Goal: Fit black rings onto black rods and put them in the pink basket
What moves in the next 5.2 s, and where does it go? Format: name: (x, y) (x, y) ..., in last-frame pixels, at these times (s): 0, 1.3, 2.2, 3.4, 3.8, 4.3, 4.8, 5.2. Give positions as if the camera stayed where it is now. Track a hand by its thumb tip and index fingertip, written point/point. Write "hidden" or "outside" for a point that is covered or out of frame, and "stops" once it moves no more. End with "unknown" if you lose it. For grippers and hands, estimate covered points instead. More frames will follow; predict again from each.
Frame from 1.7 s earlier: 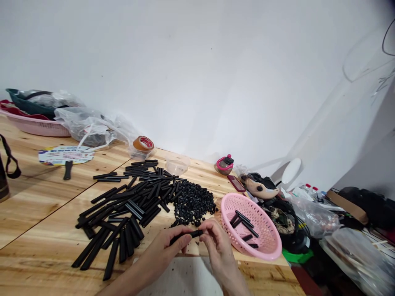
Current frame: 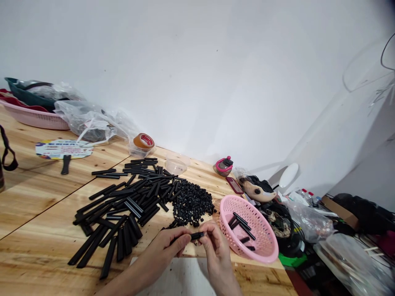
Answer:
black rod: (187, 238) (186, 240) (186, 244) (185, 241) (187, 243) (185, 227) (189, 254) (185, 264)
small black ring: (202, 234) (199, 238) (197, 243) (196, 240) (198, 242) (195, 235) (190, 274) (189, 281)
left hand: (193, 234)/(186, 251) (191, 237)/(190, 250) (189, 239)/(184, 257) (187, 239)/(188, 250) (190, 238)/(179, 255) (188, 228)/(187, 225) (197, 257)/(196, 264) (182, 276)/(197, 272)
right hand: (204, 235)/(199, 236) (199, 240)/(199, 241) (197, 246)/(197, 248) (194, 244)/(195, 242) (194, 244)/(196, 243) (193, 238)/(195, 238) (190, 257)/(190, 239) (191, 278)/(183, 259)

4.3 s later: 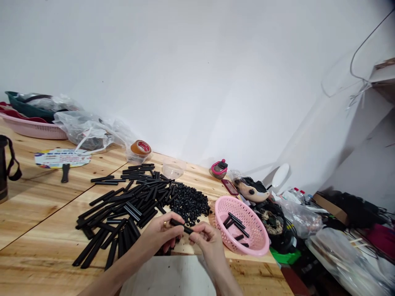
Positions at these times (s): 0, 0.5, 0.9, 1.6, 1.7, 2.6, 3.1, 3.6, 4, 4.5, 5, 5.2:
black rod: (182, 227) (184, 247) (180, 257) (182, 257) (183, 259) (188, 258) (186, 259) (200, 241) (230, 220) (226, 216) stops
small black ring: (191, 233) (187, 267) (187, 272) (186, 284) (186, 286) (190, 277) (193, 267) (196, 256) hidden hidden hidden hidden
black rod: hidden hidden hidden hidden hidden hidden hidden hidden hidden (166, 226) (186, 232) (184, 232)
small black ring: hidden hidden hidden hidden hidden hidden hidden hidden hidden (183, 235) (198, 223) (197, 225)
left hand: (185, 226)/(184, 224) (193, 251)/(192, 257) (180, 270)/(194, 266) (185, 271)/(183, 278) (193, 270)/(183, 271) (198, 267)/(188, 279) (195, 263)/(193, 271) (181, 251)/(185, 246) (154, 228)/(154, 230) (172, 228)/(174, 228) (190, 228)/(192, 228) (189, 225)/(192, 229)
right hand: (189, 235)/(191, 235) (187, 251)/(186, 236) (188, 271)/(181, 254) (189, 269)/(181, 264) (188, 261)/(186, 264) (192, 261)/(192, 258) (197, 263)/(191, 261) (206, 244)/(203, 242) (229, 223)/(229, 209) (187, 239)/(183, 238) (202, 225)/(200, 219) (200, 227)/(198, 222)

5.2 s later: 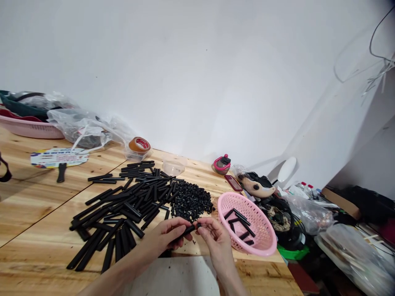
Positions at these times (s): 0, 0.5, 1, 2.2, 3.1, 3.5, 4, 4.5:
black rod: (183, 234) (184, 236) (184, 235) (186, 240) (184, 226) (188, 235) (183, 256) (232, 216)
small black ring: (197, 225) (195, 231) (195, 231) (193, 238) (193, 235) (190, 255) (212, 241) (231, 228)
left hand: (188, 226)/(192, 229) (188, 232)/(190, 232) (187, 231)/(190, 232) (185, 236)/(187, 242) (188, 230)/(188, 227) (196, 242)/(189, 247) (183, 267)/(180, 277) (156, 220)/(160, 218)
right hand: (200, 228)/(198, 222) (196, 232)/(196, 226) (196, 232)/(193, 229) (191, 241)/(191, 238) (192, 234)/(191, 234) (194, 235)/(191, 229) (186, 266)/(186, 272) (234, 223)/(231, 217)

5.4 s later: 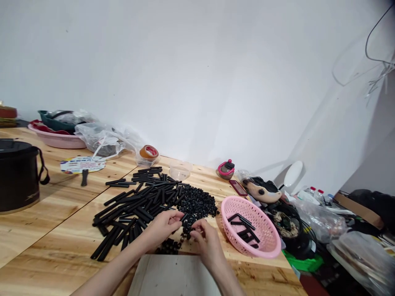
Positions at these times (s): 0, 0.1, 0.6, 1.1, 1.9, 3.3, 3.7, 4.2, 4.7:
black rod: (178, 220) (180, 223) (183, 225) (180, 226) (181, 225) (184, 226) (186, 229) stops
left hand: (181, 222)/(184, 218) (185, 225)/(187, 221) (187, 228)/(190, 225) (191, 230)/(189, 233) (193, 227)/(188, 231) (192, 228)/(197, 229) (190, 234)/(196, 229) stops
right hand: (194, 234)/(191, 231) (196, 231)/(195, 227) (195, 233)/(198, 226) (191, 237)/(191, 233) (189, 236)/(191, 230) (199, 227)/(198, 221) (198, 231)/(198, 221) (199, 232)/(198, 220) (199, 232)/(196, 226)

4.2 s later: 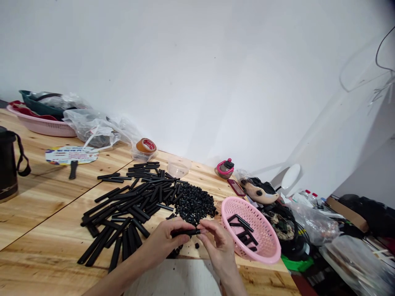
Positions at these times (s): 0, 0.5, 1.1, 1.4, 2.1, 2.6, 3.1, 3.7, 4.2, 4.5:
left hand: (190, 238)/(198, 229) (191, 237)/(199, 230) (189, 235)/(198, 229) (189, 235)/(197, 231) (186, 235)/(197, 232) (188, 233)/(197, 231) (186, 236)/(196, 233) (189, 232)/(196, 233) (189, 227)/(190, 235) (190, 226)/(190, 236)
right hand: (200, 235)/(200, 223) (200, 236)/(198, 230) (200, 236)/(202, 230) (201, 235)/(203, 235) (199, 236)/(200, 238) (199, 236)/(202, 237) (199, 238)/(201, 242) (198, 234)/(199, 234) (198, 233)/(194, 230) (199, 232)/(194, 232)

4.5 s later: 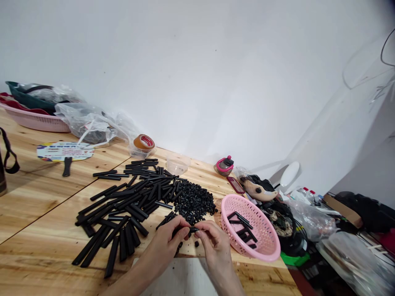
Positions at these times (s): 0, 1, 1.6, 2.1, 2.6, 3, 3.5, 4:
black rod: (183, 231) (184, 232) (188, 242) (185, 233) (189, 246) (194, 249) (212, 258) (227, 265)
small black ring: (194, 229) (194, 231) (197, 246) (194, 245) (188, 262) hidden hidden hidden
left hand: (190, 225)/(190, 235) (189, 229)/(191, 237) (190, 241)/(191, 251) (193, 232)/(188, 233) (200, 249)/(192, 256) (199, 260)/(199, 270) (218, 267)/(212, 269) (242, 262)/(229, 267)
right hand: (199, 231)/(194, 231) (198, 234)/(194, 231) (195, 251)/(201, 246) (193, 247)/(197, 241) (195, 247)/(194, 236) (196, 259)/(195, 250) (222, 272)/(224, 255) (236, 295)/(235, 275)

